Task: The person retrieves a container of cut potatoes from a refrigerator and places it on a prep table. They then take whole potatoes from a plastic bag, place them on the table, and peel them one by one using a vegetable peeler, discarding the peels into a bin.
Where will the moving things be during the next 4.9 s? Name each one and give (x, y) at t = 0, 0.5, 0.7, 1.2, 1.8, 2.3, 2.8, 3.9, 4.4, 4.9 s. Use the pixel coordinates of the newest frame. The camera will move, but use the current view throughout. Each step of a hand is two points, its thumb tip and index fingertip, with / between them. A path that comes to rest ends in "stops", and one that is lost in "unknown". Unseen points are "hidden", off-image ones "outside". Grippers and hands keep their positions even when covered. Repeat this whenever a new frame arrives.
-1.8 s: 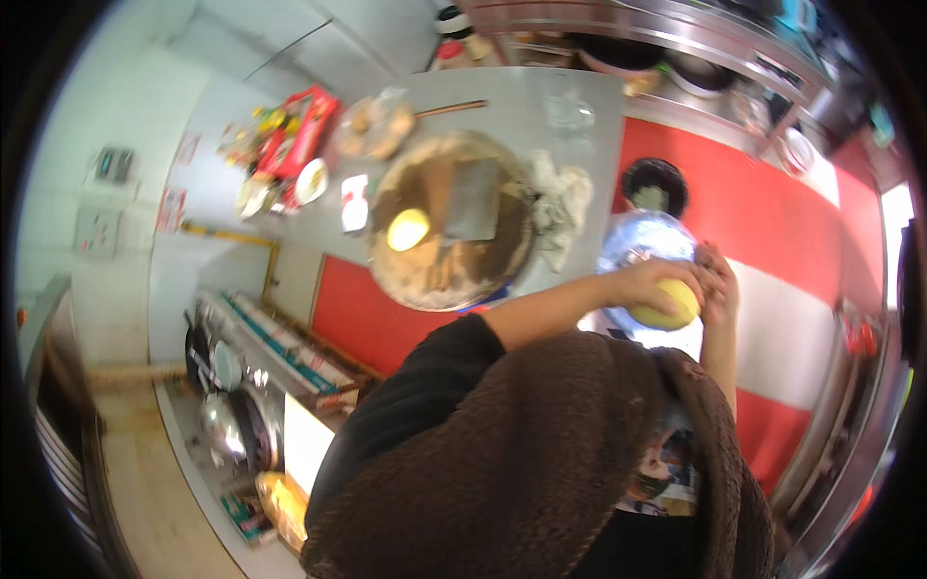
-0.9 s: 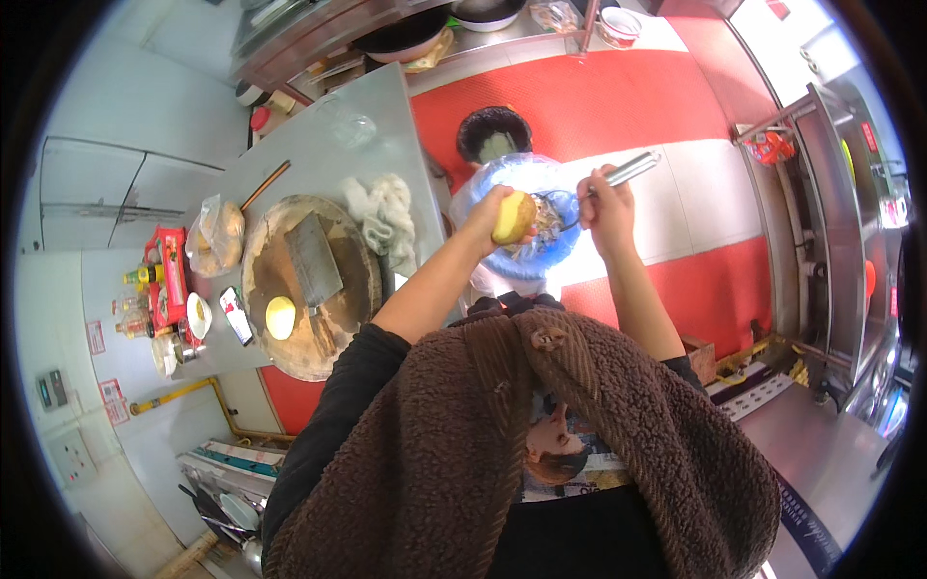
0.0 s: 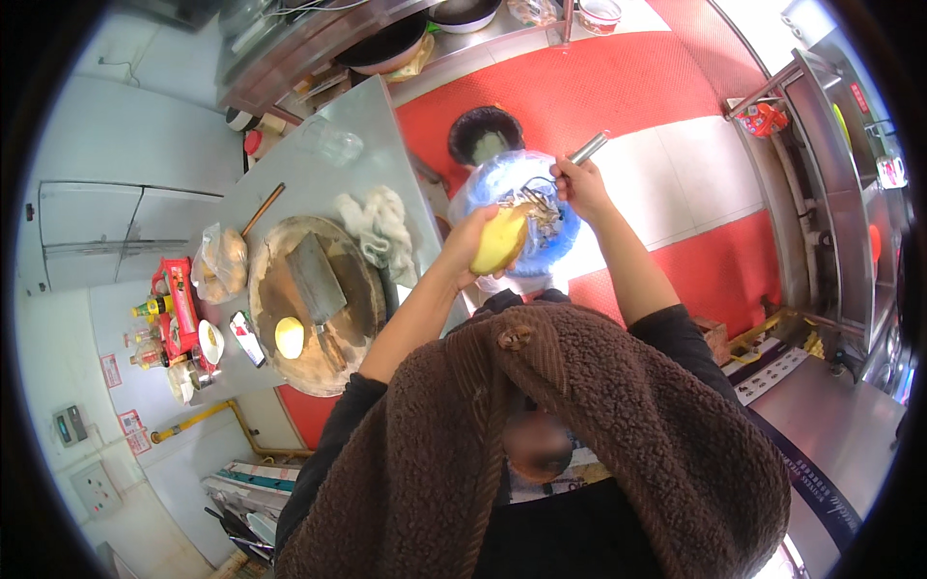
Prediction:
steel Y-shaped vegetable peeler: (569, 165) (532, 192) (541, 183) (580, 158) (563, 158) (564, 171) (551, 174) (555, 160) (569, 169) (585, 172)
smaller oblong potato: (500, 240) (498, 223) (507, 230) (493, 222) (513, 233) (497, 218) (506, 231) (496, 241) (494, 228) (506, 247)
left hand: (494, 206)/(519, 224) (480, 195)/(508, 205) (492, 195)/(518, 210) (475, 186)/(505, 200) (501, 195)/(526, 212) (481, 183)/(509, 199) (495, 193)/(523, 212) (489, 205)/(525, 223) (476, 195)/(515, 209) (494, 209)/(532, 227)
right hand: (557, 155)/(559, 162) (516, 194)/(522, 189) (532, 178)/(532, 180) (564, 156)/(568, 159) (558, 142)/(558, 161) (553, 169)/(557, 167) (548, 162)/(546, 169) (558, 152)/(560, 163) (556, 167)/(559, 171) (570, 161)/(571, 165)

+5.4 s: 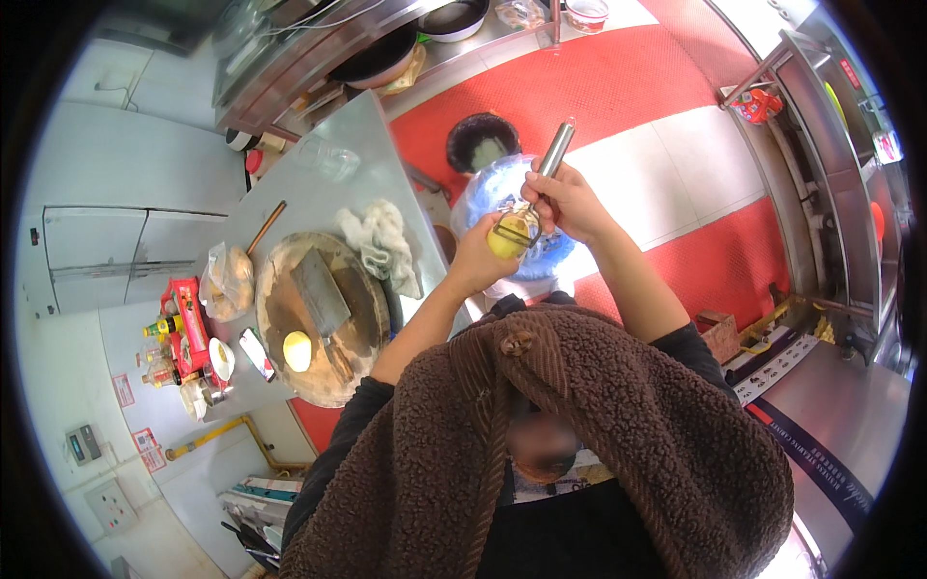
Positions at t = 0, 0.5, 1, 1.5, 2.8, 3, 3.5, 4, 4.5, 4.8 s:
steel Y-shaped vegetable peeler: (542, 182) (582, 170) (568, 200) (582, 181) (529, 190) (566, 175) (541, 194) (559, 182) (576, 172) (563, 181)
smaller oblong potato: (508, 236) (477, 225) (505, 248) (529, 268) (506, 247) (503, 259) (498, 243) (501, 235) (504, 240) (498, 243)
left hand: (516, 257)/(512, 221) (485, 217)/(485, 202) (501, 236)/(509, 215) (555, 280)/(540, 246) (525, 270)/(515, 249) (521, 274)/(510, 248) (506, 248)/(494, 222) (525, 250)/(506, 226) (517, 252)/(501, 226) (506, 248)/(494, 225)
right hand: (538, 169)/(540, 175) (568, 168)/(574, 168) (575, 183)/(575, 194) (588, 157)/(585, 167) (519, 185)/(527, 186) (552, 172)/(557, 178) (540, 180)/(544, 185) (555, 174)/(558, 177) (562, 166)/(567, 174) (554, 174)/(558, 180)

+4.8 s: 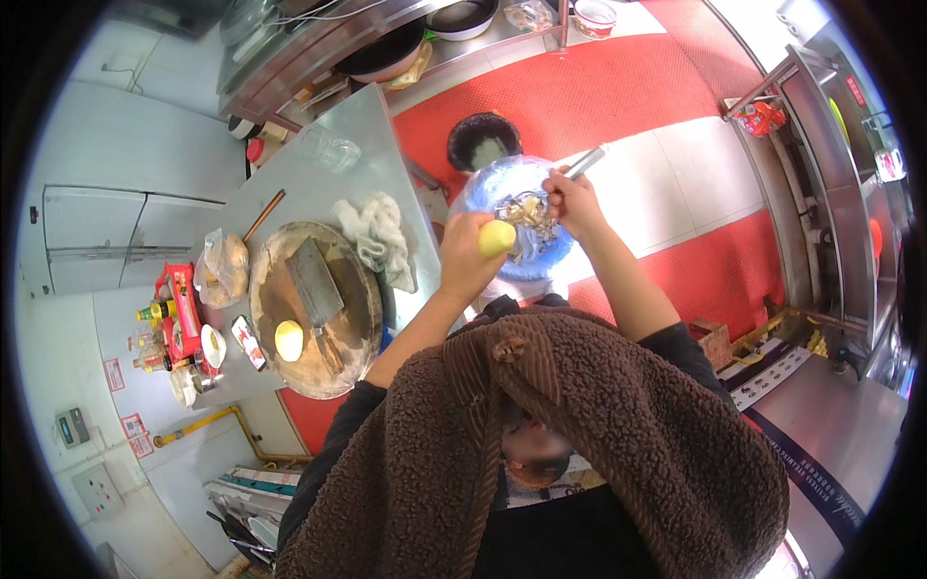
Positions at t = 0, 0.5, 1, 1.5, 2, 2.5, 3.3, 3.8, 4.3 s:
steel Y-shaped vegetable peeler: (563, 179) (545, 183) (540, 192) (554, 187) (559, 180) (590, 191) (624, 187) (635, 197) (615, 194)
smaller oblong potato: (495, 237) (496, 232) (495, 232) (489, 237) (478, 241) (409, 268) (286, 309) stops
clear plastic bag of potatoes: (220, 269) (220, 269) (220, 269) (220, 269) (220, 269) (220, 269) (231, 286) (258, 275) (253, 271)
left hand: (504, 244)/(492, 220) (503, 240)/(490, 216) (499, 237)/(489, 217) (495, 243)/(482, 225) (495, 246)/(475, 223) (443, 267)/(408, 248) (259, 268)/(265, 272) (253, 253)/(251, 250) (245, 243)/(242, 242)
right hand: (555, 172)/(558, 179) (540, 175)/(547, 181) (536, 183)/(542, 190) (543, 184)/(549, 189) (549, 175)/(554, 177) (576, 190)/(583, 191) (609, 187)/(616, 186) (620, 210)/(628, 204) (607, 208)/(612, 203)

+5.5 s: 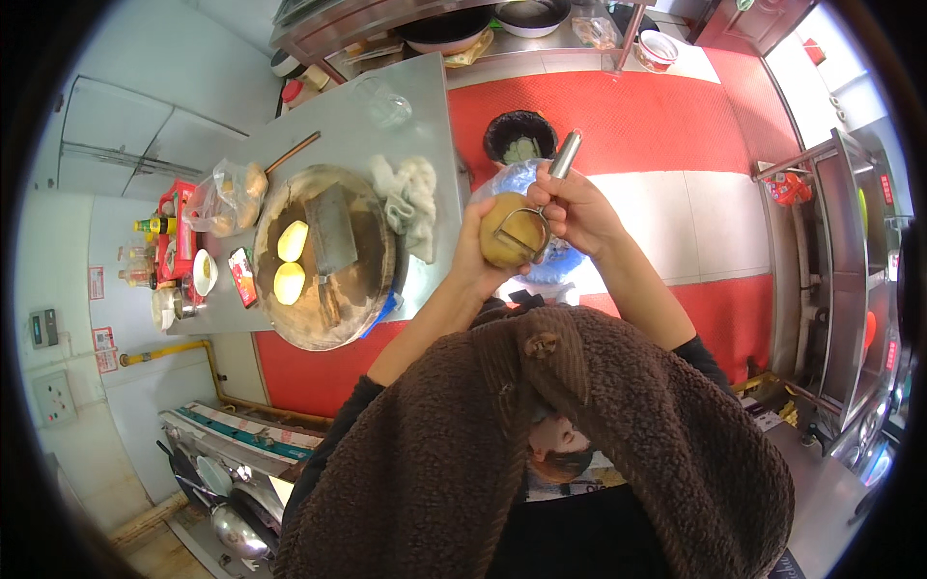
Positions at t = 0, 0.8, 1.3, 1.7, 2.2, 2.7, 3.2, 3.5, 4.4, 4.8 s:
steel Y-shaped vegetable peeler: (547, 185) (605, 175) (570, 189) (611, 171) (605, 182) (567, 195) (607, 172) (570, 184) (573, 190) (609, 175)
left hand: (485, 197)/(532, 207) (473, 198)/(511, 199) (499, 210)/(532, 220) (492, 201)/(523, 213) (486, 204)/(521, 217) (505, 197)/(533, 207) (504, 203)/(530, 212) (513, 208)/(540, 219) (502, 190)/(534, 199) (500, 195)/(531, 211)
right hand: (546, 167)/(544, 173) (589, 170)/(595, 176) (571, 172)/(570, 181) (587, 168)/(591, 174) (589, 171)/(592, 175) (559, 186)/(561, 188) (590, 168)/(596, 169) (572, 167)/(574, 174) (568, 179)/(568, 183) (596, 167)/(601, 175)

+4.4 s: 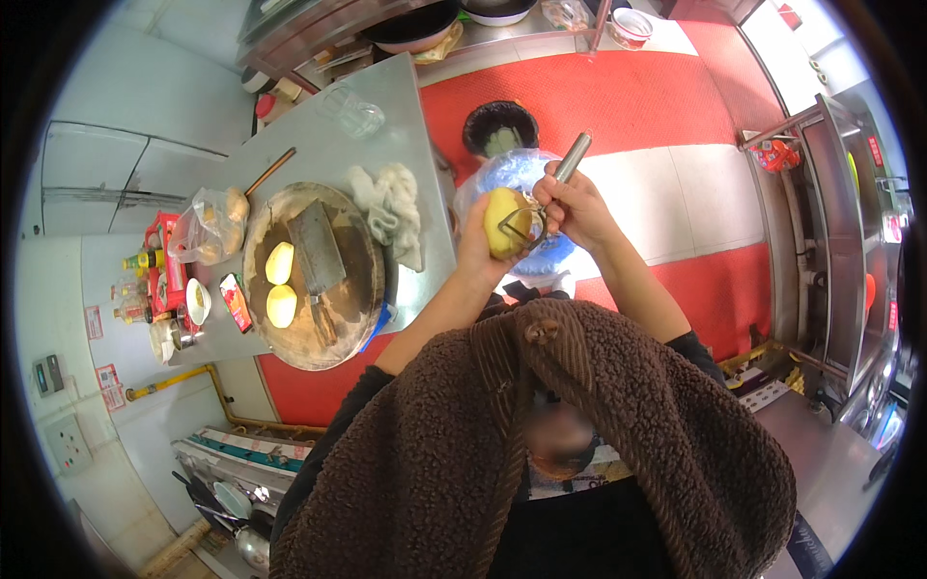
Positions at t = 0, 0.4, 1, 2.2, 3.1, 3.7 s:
steel Y-shaped vegetable peeler: (553, 187) (591, 165) (580, 172) (602, 163) (590, 171) (559, 189)
large oval potato: (507, 223) (500, 228) (507, 245) (506, 223) (512, 247) (505, 215)
left hand: (481, 193)/(515, 198) (479, 199)/(513, 211) (486, 207)/(526, 221) (486, 190)/(520, 199) (503, 250)/(523, 221) (480, 184)/(514, 196)
right hand: (547, 176)/(548, 180) (576, 159)/(583, 166) (568, 165)/(574, 167) (590, 155)/(592, 158) (574, 159)/(579, 168) (547, 182)/(553, 177)

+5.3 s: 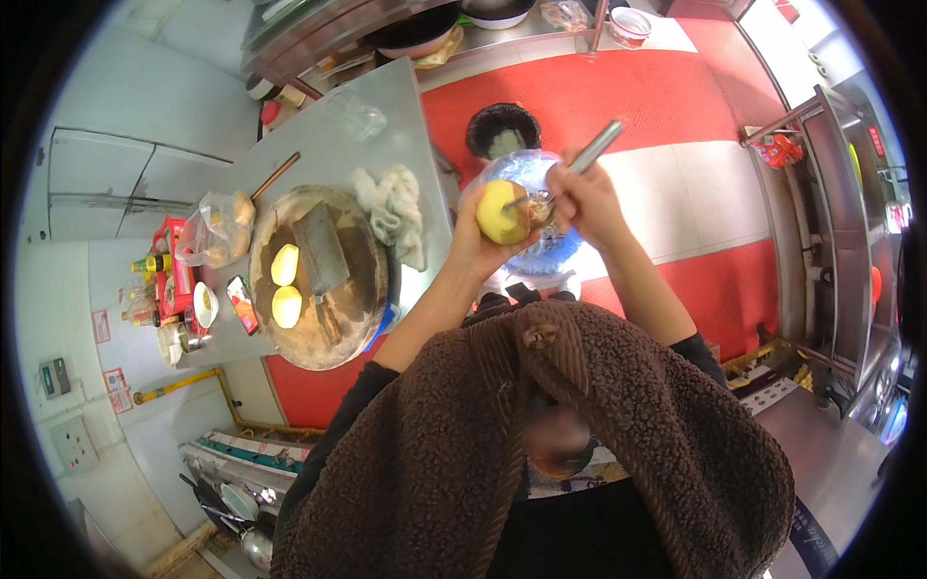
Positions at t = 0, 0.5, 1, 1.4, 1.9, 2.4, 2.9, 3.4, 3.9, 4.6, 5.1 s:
steel Y-shaped vegetable peeler: (569, 172) (595, 162) (562, 166) (595, 155) (550, 183) (591, 169) (595, 168) (569, 188) (559, 189) (557, 182) (584, 169)
large oval potato: (503, 211) (512, 242) (511, 235) (501, 225) (511, 238) (495, 206) (517, 238) (514, 225) (517, 239) (506, 214) (509, 224)
left hand: (479, 185)/(519, 190) (493, 205)/(537, 212) (493, 209)/(530, 215) (484, 197)/(522, 200) (494, 212)/(523, 218) (467, 179)/(507, 185) (502, 208)/(538, 213) (493, 195)/(525, 196) (500, 207)/(533, 211) (487, 184)/(513, 188) (488, 194)/(510, 194)
right hand: (560, 170)/(567, 168) (580, 151)/(586, 158) (555, 154)/(557, 161) (580, 150)/(587, 154) (551, 163)/(552, 171) (579, 163)/(584, 164) (582, 158)/(584, 163) (566, 175)/(570, 176) (559, 174)/(559, 181) (554, 169)/(558, 177) (581, 161)/(584, 168)

